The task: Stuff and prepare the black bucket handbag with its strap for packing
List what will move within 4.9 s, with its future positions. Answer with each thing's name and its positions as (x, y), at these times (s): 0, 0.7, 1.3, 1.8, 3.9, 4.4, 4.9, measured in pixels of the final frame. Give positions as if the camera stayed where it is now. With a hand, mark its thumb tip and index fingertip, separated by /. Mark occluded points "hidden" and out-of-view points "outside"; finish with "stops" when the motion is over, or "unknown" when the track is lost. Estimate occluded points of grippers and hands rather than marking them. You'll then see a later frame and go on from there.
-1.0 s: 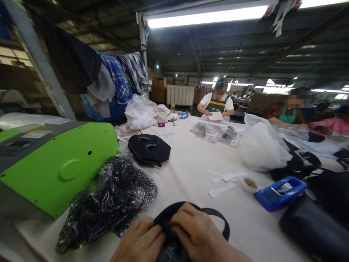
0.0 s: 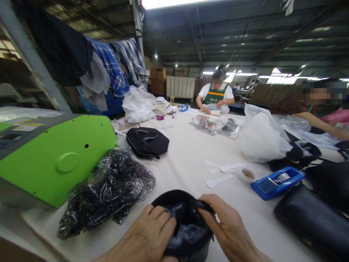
black bucket handbag with top handle: (183, 227) (177, 223) (187, 228) (191, 231) (192, 234) (190, 235) (183, 232)
left hand: (178, 260)/(175, 224) (188, 259)/(177, 227) (182, 244)/(186, 199) (182, 239)/(191, 200) (192, 237)/(197, 227) (186, 236)/(191, 230) (185, 233)/(187, 234)
right hand: (201, 208)/(198, 209) (182, 205)/(182, 214) (203, 203)/(197, 200) (215, 218)/(210, 208) unknown

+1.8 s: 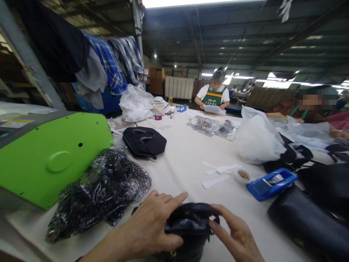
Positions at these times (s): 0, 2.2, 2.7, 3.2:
black bucket handbag with top handle: (187, 233) (187, 236) (185, 237) (178, 234)
left hand: (177, 241)/(187, 202) (187, 240)/(192, 229) (181, 239)/(187, 232) (180, 236)/(182, 236)

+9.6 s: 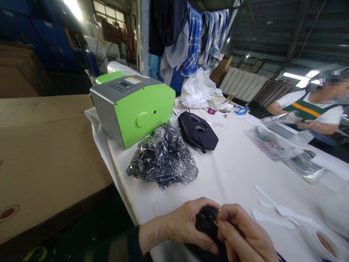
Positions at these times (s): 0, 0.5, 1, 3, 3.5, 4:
black bucket handbag with top handle: (212, 233) (211, 238) (242, 243) (244, 250) (249, 257) (239, 252)
left hand: outside/(222, 211) (221, 241)/(221, 217) unknown

